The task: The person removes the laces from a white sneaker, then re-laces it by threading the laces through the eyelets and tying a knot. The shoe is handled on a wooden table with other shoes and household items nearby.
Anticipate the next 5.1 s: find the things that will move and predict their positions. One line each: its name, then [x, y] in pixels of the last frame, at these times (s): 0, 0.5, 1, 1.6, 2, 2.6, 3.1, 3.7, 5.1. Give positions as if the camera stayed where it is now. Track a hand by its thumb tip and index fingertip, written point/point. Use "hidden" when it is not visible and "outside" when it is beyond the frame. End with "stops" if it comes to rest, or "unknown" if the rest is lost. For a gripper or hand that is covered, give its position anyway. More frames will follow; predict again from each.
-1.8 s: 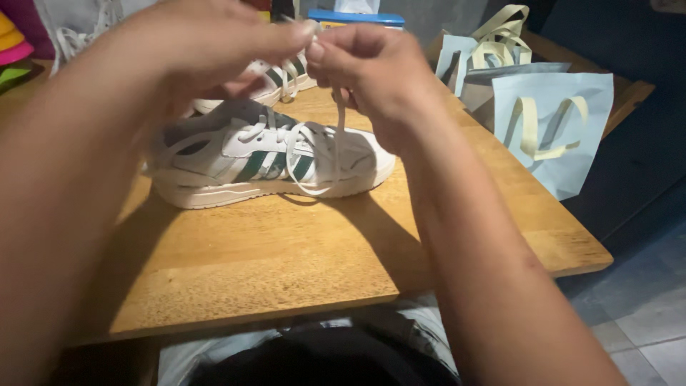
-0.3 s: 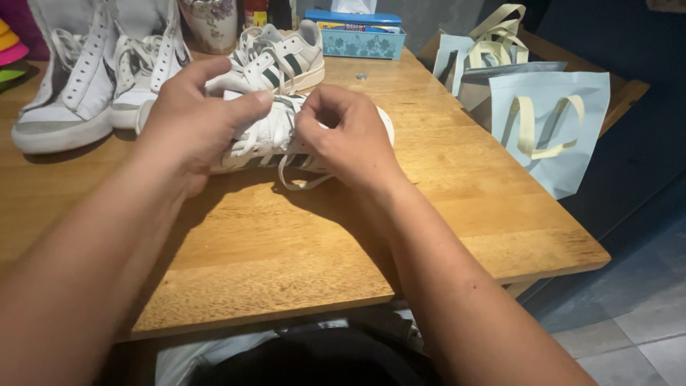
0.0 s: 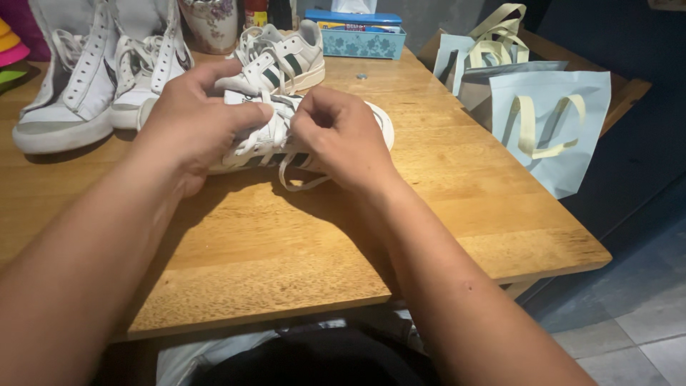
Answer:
left hand: [267, 112]/[241, 69] [275, 127]/[249, 72] [268, 115]/[257, 79] [269, 112]/[251, 70] [270, 119]/[242, 60] [272, 108]/[236, 47] [271, 114]/[234, 35] [285, 116]/[236, 41] [280, 129]/[243, 95]
right hand: [296, 118]/[300, 127] [287, 115]/[300, 123] [285, 110]/[297, 124] [278, 118]/[294, 112] [276, 119]/[287, 105] [278, 118]/[288, 108] [274, 102]/[286, 116] [285, 96]/[286, 116] [341, 22]/[361, 8]

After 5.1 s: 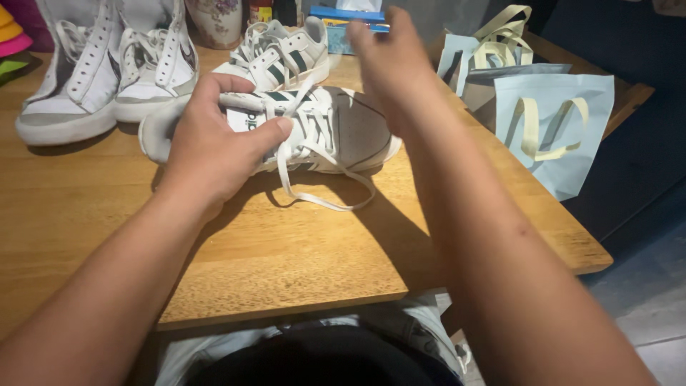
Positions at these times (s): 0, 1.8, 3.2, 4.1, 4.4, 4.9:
white shoelace: [300, 139] [294, 114] [287, 133] [282, 120] [288, 124] [290, 127]
left hand: [287, 126]/[249, 91] [290, 127]/[255, 87] [283, 111]/[252, 86] [284, 132]/[253, 78] stops
right hand: [349, 20]/[368, 6] outside [297, 139]/[307, 136] [293, 119]/[304, 127] [299, 117]/[305, 123] [296, 123]/[302, 126]

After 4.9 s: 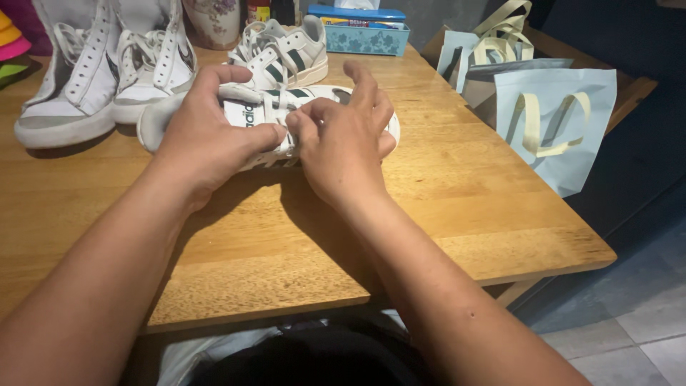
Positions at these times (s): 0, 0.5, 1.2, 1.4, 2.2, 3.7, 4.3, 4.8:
white sneaker with green stripes: [269, 125] [270, 128] [269, 127] [270, 130] [270, 128] [260, 133] stops
white shoelace: [287, 124] [283, 118] [286, 109] [282, 117] [288, 106] [274, 109] [267, 104] [268, 99]
left hand: [282, 132]/[248, 76] [291, 135]/[245, 77] [291, 132]/[245, 77] [297, 133]/[245, 77] [289, 130]/[243, 73] [263, 130]/[246, 63] stops
right hand: [293, 120]/[300, 123] [268, 87]/[298, 95] [286, 64]/[300, 78] [271, 86]/[300, 96] [287, 64]/[296, 76] [278, 79]/[287, 85] [265, 83]/[267, 78] [273, 81]/[278, 77]

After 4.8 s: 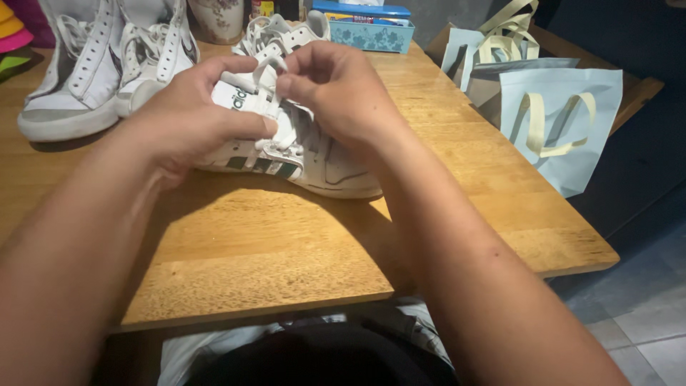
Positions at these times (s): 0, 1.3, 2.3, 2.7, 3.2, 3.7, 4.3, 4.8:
white sneaker with green stripes: [264, 134] [275, 138] [275, 135] [276, 133] [273, 134] [272, 134] [275, 135] [285, 140]
white shoelace: [272, 99] [296, 106] [289, 119] [292, 115] [289, 116] [286, 122] [295, 114] [337, 95]
left hand: [270, 126]/[261, 68] [294, 58]/[282, 64] [285, 94]/[282, 91] [291, 101]/[284, 94] [289, 102]/[283, 100] [284, 106]/[278, 102] [286, 106]/[277, 105] [278, 109]/[274, 111]
right hand: [278, 81]/[283, 77] [316, 64]/[301, 82] [295, 78]/[290, 101] [297, 78]/[287, 94] [291, 76]/[288, 91] [289, 79]/[285, 94] [288, 75]/[287, 97] outside

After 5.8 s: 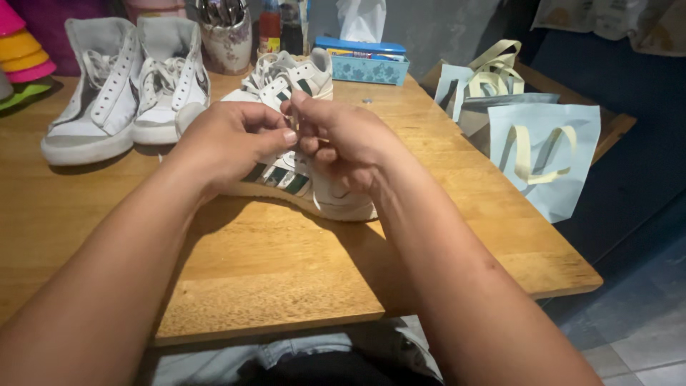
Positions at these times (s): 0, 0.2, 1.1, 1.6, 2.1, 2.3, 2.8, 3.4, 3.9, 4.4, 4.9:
white sneaker with green stripes: [281, 166] [279, 166] [284, 142] [278, 149] [276, 150] [279, 150] [282, 149] [286, 155] stops
white shoelace: [298, 152] [305, 144] [298, 132] [270, 141] [283, 149] [293, 137] [299, 135] [311, 176] [294, 171] stops
left hand: [291, 139]/[287, 140] [292, 138]/[284, 137] [285, 117]/[275, 105] [268, 112]/[266, 131] [273, 117]/[275, 138] [277, 119]/[278, 140] [282, 135]/[284, 156] [281, 147]/[284, 167] [284, 135]/[276, 139] [278, 121]/[285, 135] [286, 140]/[293, 147]
right hand: [295, 94]/[290, 117] [331, 71]/[319, 87] [298, 101]/[299, 102] [280, 121]/[276, 120] [303, 65]/[291, 81] [343, 48]/[328, 64] [408, 32]/[408, 38] [387, 33]/[389, 22] [308, 129]/[310, 123] [288, 139]/[294, 135] [278, 101]/[283, 115]

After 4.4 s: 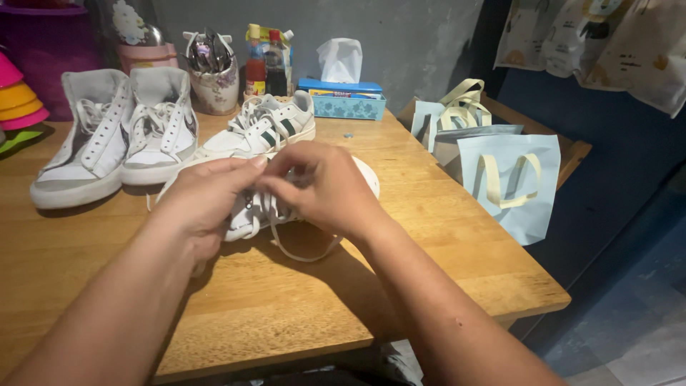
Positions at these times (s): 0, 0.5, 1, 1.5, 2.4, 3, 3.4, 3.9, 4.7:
white sneaker with green stripes: [266, 198] [267, 194] [260, 188] [245, 182] [243, 185] [244, 182] stops
white shoelace: [272, 209] [273, 205] [274, 204] [258, 199] [253, 201] [260, 203] [258, 201] [259, 200] [263, 198]
left hand: [260, 161]/[267, 172] [268, 177]/[275, 183] [266, 177]/[262, 152] [246, 192]/[236, 140] [247, 186]/[233, 152] [241, 184]/[233, 153] [240, 180]/[246, 157] [244, 179]/[236, 152] [237, 172]/[234, 166]
right hand: [268, 177]/[274, 173] [260, 143]/[264, 155] [292, 123]/[289, 118] [279, 172]/[276, 165] [255, 158]/[256, 156] [253, 178]/[247, 166] [256, 171]/[249, 162] [256, 173]/[250, 163] [259, 164]/[256, 159]

